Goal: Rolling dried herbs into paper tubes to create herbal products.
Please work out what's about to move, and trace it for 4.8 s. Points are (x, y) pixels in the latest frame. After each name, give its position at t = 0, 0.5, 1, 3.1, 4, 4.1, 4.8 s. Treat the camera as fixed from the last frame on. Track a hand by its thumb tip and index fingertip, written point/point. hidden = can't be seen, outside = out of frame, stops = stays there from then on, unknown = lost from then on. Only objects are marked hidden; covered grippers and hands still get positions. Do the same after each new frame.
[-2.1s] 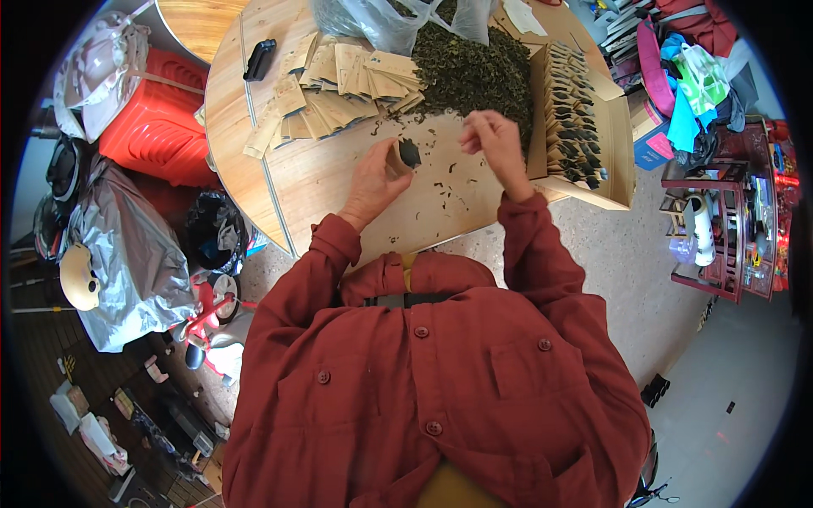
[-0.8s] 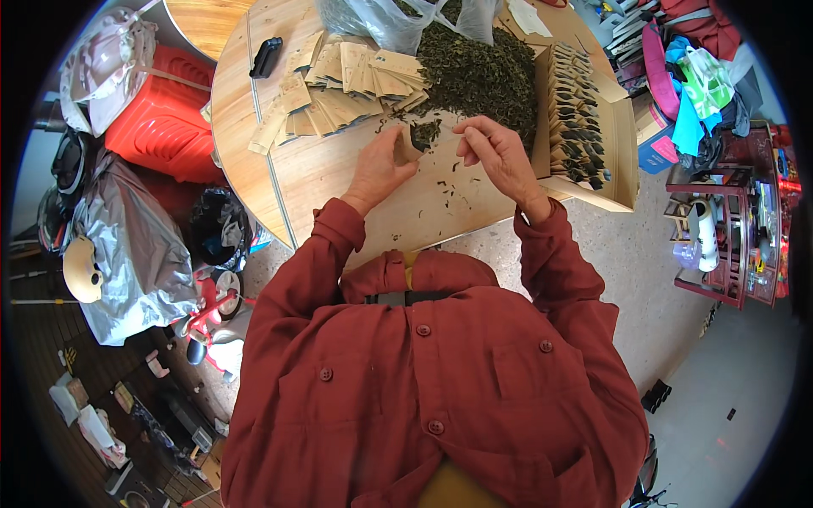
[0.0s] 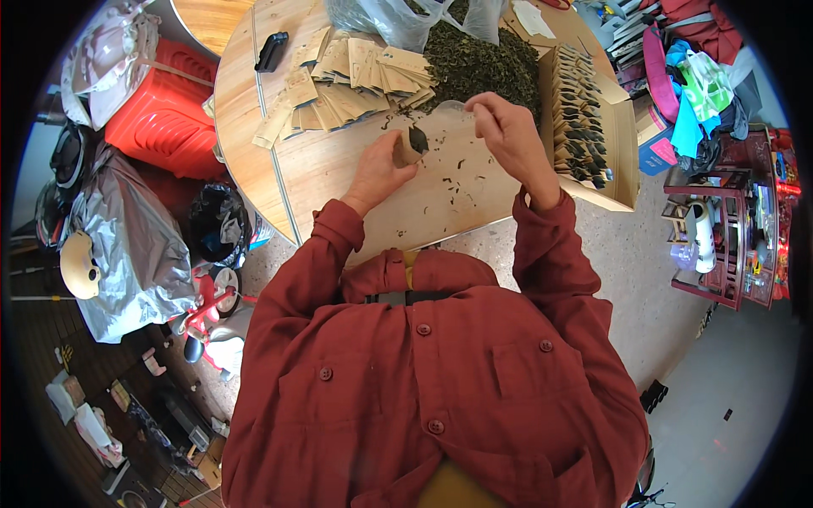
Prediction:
kraft paper pouch: (410, 145) (400, 148) (405, 138) (402, 153) (460, 125) (460, 125) (450, 131)
clear plastic spoon: (451, 109) (469, 110) (469, 93) (494, 129) (501, 118) (502, 118) (503, 102)
left hand: (412, 165)/(403, 135) (408, 168)/(394, 138) (412, 160)/(401, 129) (410, 176)/(404, 143) (462, 147)/(452, 119) (463, 148)/(453, 120) (458, 153)/(445, 126)
right hand: (470, 112)/(467, 114) (484, 104)/(476, 111) (496, 99)/(482, 96) (505, 121)/(498, 130) (508, 126)/(502, 117) (507, 127)/(502, 116) (516, 109)/(508, 105)

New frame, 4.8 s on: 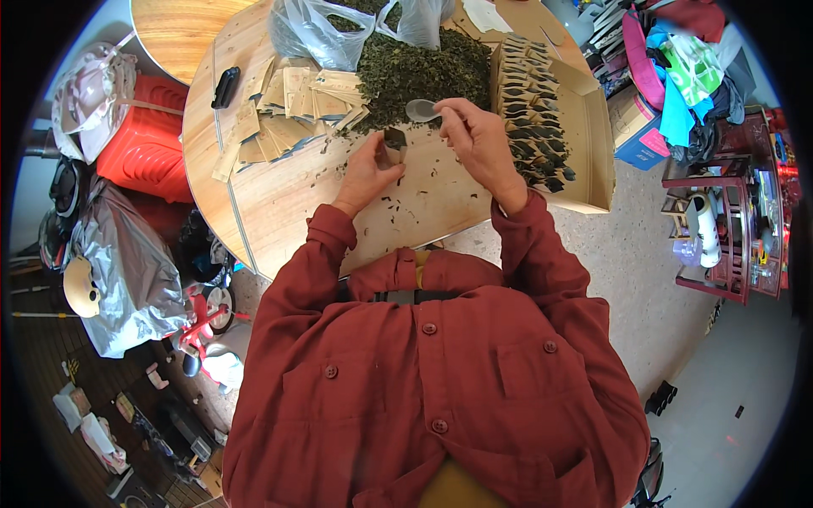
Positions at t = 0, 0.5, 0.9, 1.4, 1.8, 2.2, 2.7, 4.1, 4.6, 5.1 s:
kraft paper pouch: (393, 146) (380, 147) (436, 205) (605, 161) (593, 96) (566, 76) (546, 67) (547, 67) (561, 65) (561, 65)
clear plastic spoon: (422, 110) hidden hidden hidden hidden (384, 169) (384, 169) (384, 169) (384, 169) hidden
left hand: (402, 168)/(388, 142) (392, 171)/(395, 139) (427, 230)/(470, 208) (447, 231)/(493, 213) (390, 172)/(395, 170) unknown
right hand: (446, 116)/(438, 112) (427, 171)/(423, 156) (471, 192)/(455, 174) (642, 166)/(643, 158) (608, 95)/(608, 98) (579, 73)/(578, 74) (558, 64)/(556, 65) (562, 65)/(560, 63) (604, 53)/(595, 46) (348, 129)/(341, 114)

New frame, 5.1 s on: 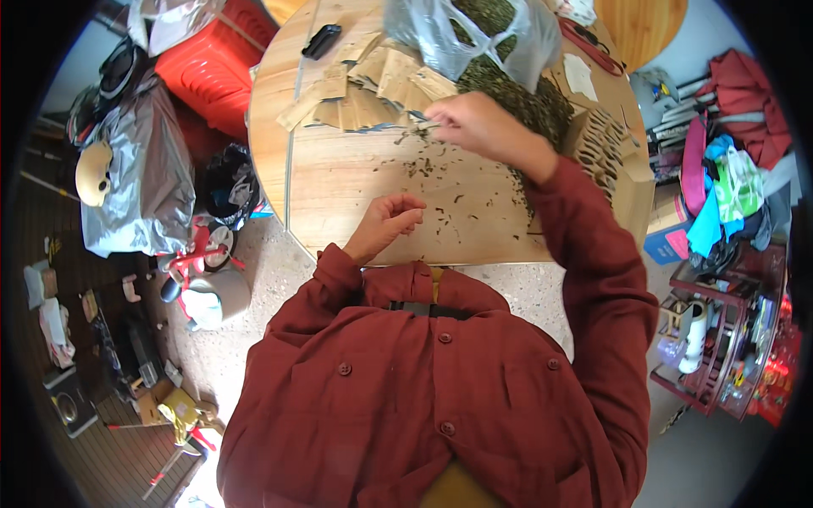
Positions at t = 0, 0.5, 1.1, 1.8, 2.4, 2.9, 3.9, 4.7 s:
kraft paper pouch: hidden (333, 90) (336, 77) (405, 203) (400, 197) (405, 193) (399, 176) (418, 168)
clear plastic spoon: hidden hidden hidden hidden hidden hidden (485, 138) (439, 160)
left hand: (418, 212)/(424, 208) (362, 205)/(368, 201) (326, 191)/(321, 180) (392, 221)/(398, 185) (391, 218)/(388, 182) (400, 214)/(400, 177) (397, 200)/(391, 167) (408, 189)/(403, 157)
right hand: (437, 135)/(434, 117) (345, 105)/(343, 83) (351, 80)/(357, 80) (412, 205)/(398, 201) (460, 193)/(462, 185) (455, 181)/(456, 179) (507, 140)/(497, 138) (460, 162)/(452, 164)

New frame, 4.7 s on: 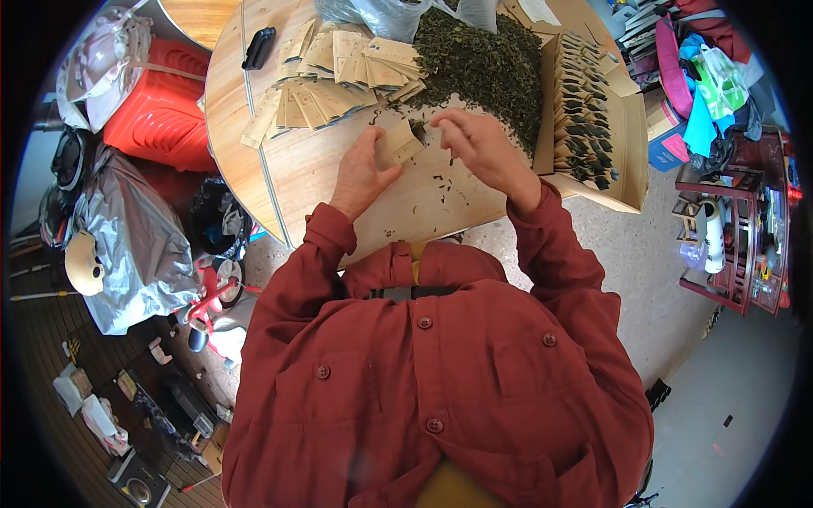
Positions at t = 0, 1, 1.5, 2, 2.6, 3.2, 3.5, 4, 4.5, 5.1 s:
kraft paper pouch: (401, 142) (389, 149) (394, 136) (405, 133) (407, 137) (408, 141) (408, 136) (412, 126) (413, 132) (414, 141)
clear plastic spoon: (422, 128) (453, 102) (463, 86) (431, 114) (432, 107) (496, 118) (482, 96) (454, 100) (426, 118) (425, 127)
left hand: (398, 166)/(382, 135) (395, 173)/(374, 148) (394, 161)/(378, 133) (405, 157)/(388, 127) (407, 162)/(389, 133) (408, 167)/(390, 138) (407, 164)/(388, 134) (412, 151)/(394, 122) (414, 155)/(398, 126) (421, 161)/(403, 130)
right hand: (444, 124)/(436, 128) (464, 99)/(452, 108) (492, 89)/(478, 87) (462, 111)/(450, 113) (457, 104)/(453, 102) (509, 113)/(501, 122) (501, 97)/(490, 97) (498, 102)/(481, 101) (439, 129)/(437, 123) (432, 133)/(432, 128)

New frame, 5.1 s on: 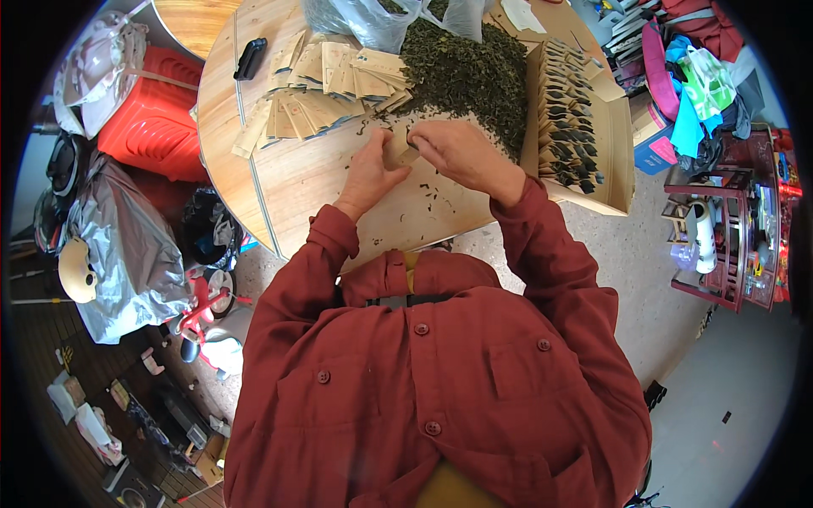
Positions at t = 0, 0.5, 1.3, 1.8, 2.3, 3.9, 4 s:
kraft paper pouch: (400, 150) (397, 155) (382, 151) (382, 146) (401, 142) (432, 147) (438, 150)
clear plastic spoon: (410, 136) (408, 143) (420, 146) (451, 106) (426, 118) hidden hidden
left hand: (407, 169)/(390, 139) (404, 173)/(387, 144) (400, 173)/(387, 146) (390, 169)/(375, 141) (407, 163)/(393, 133) (452, 173)/(463, 149) (459, 174)/(469, 152)
right hand: (417, 142)/(417, 137) (414, 150)/(417, 144) (444, 131)/(437, 144) (475, 100)/(465, 102) (472, 110)/(456, 115) (475, 139)/(464, 125) (480, 141)/(467, 127)

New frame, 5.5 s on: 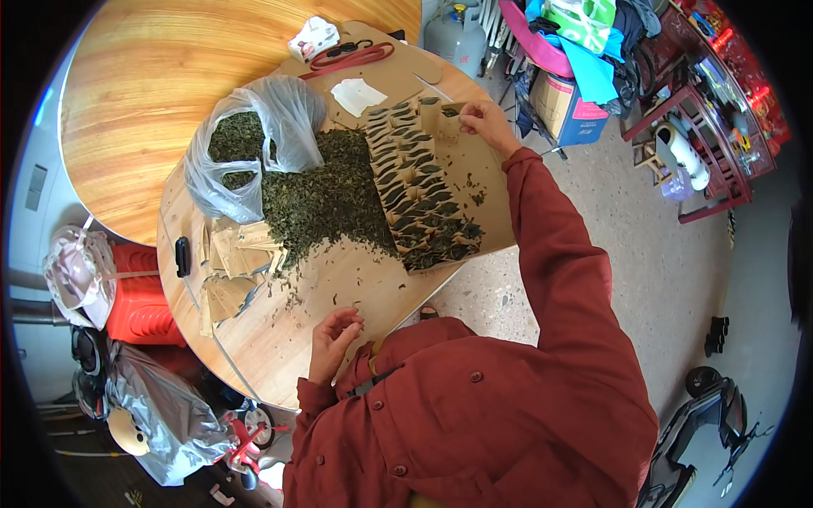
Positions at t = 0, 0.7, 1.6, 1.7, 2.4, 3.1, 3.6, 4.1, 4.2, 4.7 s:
kraft paper pouch: (448, 123) (434, 119) stops
right hand: (461, 118)/(461, 119) (442, 112)/(442, 113) (441, 114)/(442, 111) (442, 116)/(442, 112) (444, 120)/(446, 116) (442, 122)/(445, 121) (441, 125)/(445, 123) (447, 129)/(450, 127) (461, 123)/(464, 121) (497, 140)/(488, 135)

